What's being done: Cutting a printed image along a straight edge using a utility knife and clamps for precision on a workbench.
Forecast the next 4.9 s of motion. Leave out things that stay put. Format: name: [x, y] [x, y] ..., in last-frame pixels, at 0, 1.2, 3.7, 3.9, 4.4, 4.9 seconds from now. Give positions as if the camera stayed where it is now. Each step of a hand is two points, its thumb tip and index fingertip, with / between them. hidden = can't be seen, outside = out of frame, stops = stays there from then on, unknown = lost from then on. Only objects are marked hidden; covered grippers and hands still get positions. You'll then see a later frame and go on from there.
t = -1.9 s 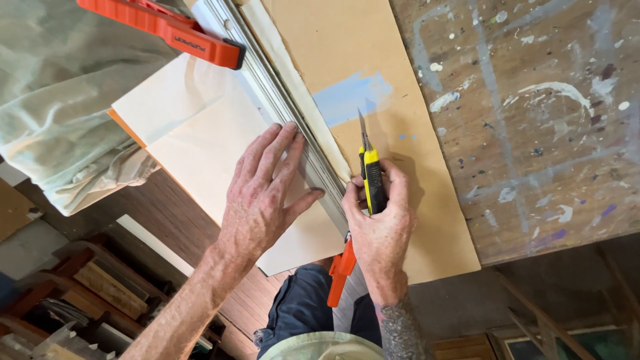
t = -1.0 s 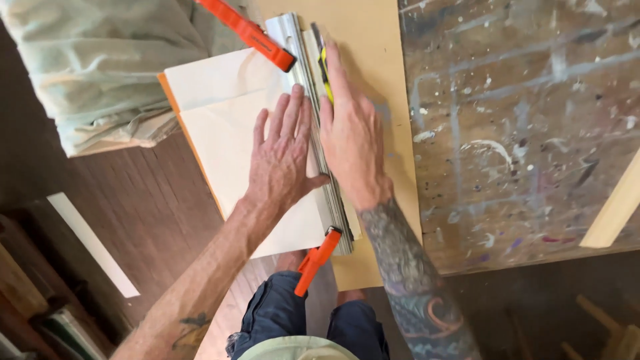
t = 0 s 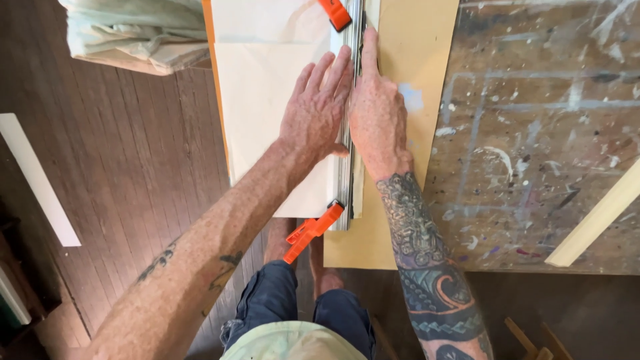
yellow and black utility knife: [364, 48] [364, 142] [372, 263] [398, 164] [369, 41] [365, 46]
right hand: [363, 81]/[373, 28] [369, 166]/[370, 121] [377, 287]/[376, 242] [391, 185]/[410, 140] [367, 61]/[386, 4] [374, 78]/[372, 19]

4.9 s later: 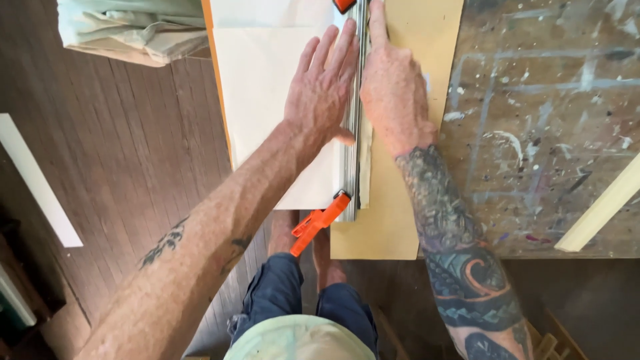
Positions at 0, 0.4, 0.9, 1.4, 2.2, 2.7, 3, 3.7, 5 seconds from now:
yellow and black utility knife: [368, 35] [366, 75] [375, 111] [415, 111] [371, 14] [367, 21] [374, 43] [377, 102] [401, 103]
right hand: [377, 68]/[374, 7] [371, 106]/[374, 54] [371, 142]/[378, 95] [404, 137]/[424, 89] [369, 40]/outside [369, 47]/outside [377, 76]/[377, 14] [348, 137]/[378, 80] [375, 131]/[410, 101]

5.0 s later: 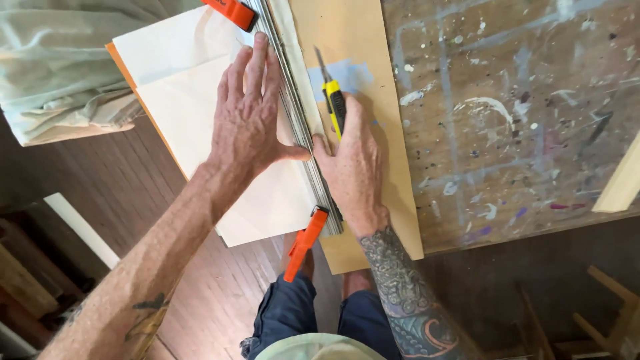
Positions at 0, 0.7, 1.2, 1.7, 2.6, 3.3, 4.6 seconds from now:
yellow and black utility knife: [334, 103] [434, 85] [365, 104] [369, 106] [367, 104] [362, 97] [278, 66]
long narrow white paper strip: [307, 98] [448, 67] [450, 62] stops
left hand: [313, 160]/[273, 54] [307, 158]/[275, 53] [267, 49]/[286, 22] [303, 59]/[348, 17] unknown
right hand: [316, 140]/[342, 98] [401, 97]/[432, 79] [347, 113]/[362, 95] [349, 114]/[366, 95] [347, 112]/[371, 92] [353, 115]/[380, 74] [289, 101]/[282, 45]

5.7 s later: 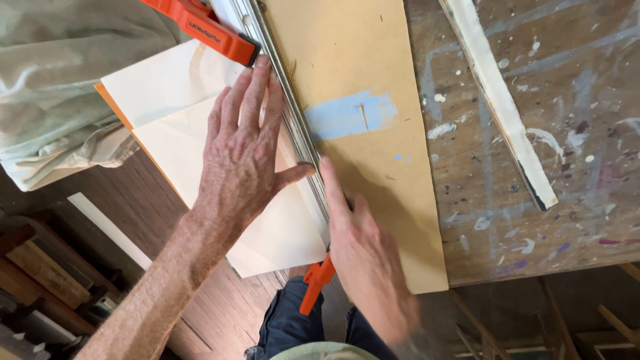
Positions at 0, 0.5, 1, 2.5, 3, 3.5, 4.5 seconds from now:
yellow and black utility knife: [333, 185] [295, 115] [314, 135] [293, 121] [317, 147] [331, 171] [317, 154]
right hand: [341, 219]/[326, 163] [297, 155]/[297, 90] [317, 174]/[303, 111] [302, 163]/[293, 100] [323, 182]/[306, 125] [350, 212]/[321, 154] [319, 176]/[321, 126]

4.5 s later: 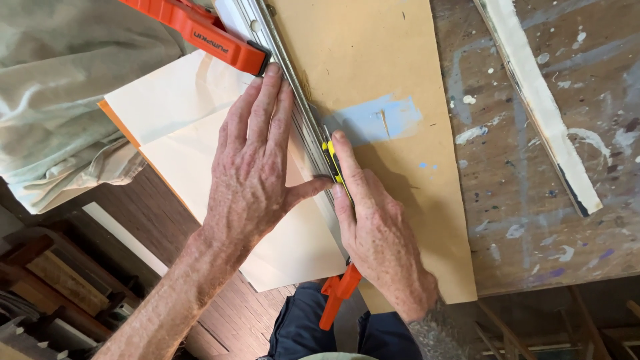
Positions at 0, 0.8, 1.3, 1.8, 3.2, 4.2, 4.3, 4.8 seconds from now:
yellow and black utility knife: [334, 166] [375, 174] [463, 212] [349, 167] [339, 163] [354, 204] [357, 200] [312, 136]
left hand: [342, 185]/[287, 87] [338, 178]/[294, 91] [315, 164]/[295, 111] [330, 182]/[290, 101] [332, 182]/[292, 98] [331, 191]/[291, 97] [331, 191]/[290, 95] [331, 179]/[287, 97]
right hand: [336, 189]/[337, 135] [366, 197]/[396, 144] [432, 218]/[429, 224] [349, 190]/[353, 148] [347, 201]/[324, 138] [375, 243]/[352, 178] [372, 244]/[361, 174] [318, 179]/[317, 108]

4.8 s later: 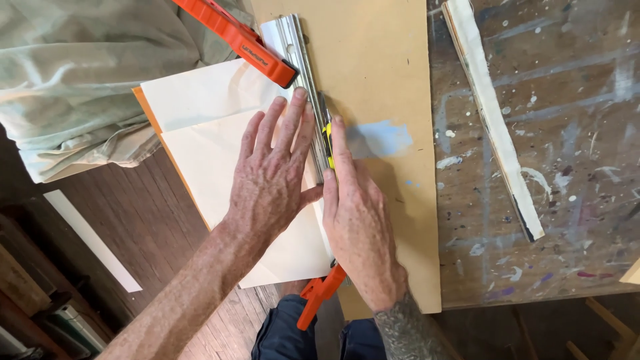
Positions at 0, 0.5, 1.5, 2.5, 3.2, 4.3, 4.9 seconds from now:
yellow and black utility knife: [327, 142] [341, 162] [351, 176] [314, 145] [343, 190] [385, 245] [531, 180]
left hand: [331, 183]/[308, 110] [327, 193]/[309, 109] [331, 195]/[310, 107] [329, 191]/[304, 101] [330, 192]/[306, 101] [342, 181]/[314, 107] [316, 173]/[299, 109]
right hand: [327, 178]/[335, 121] [332, 195]/[333, 141] [345, 209]/[356, 157] [324, 179]/[324, 125] [334, 217]/[337, 167] [371, 260]/[380, 236] [500, 187]/[551, 171]

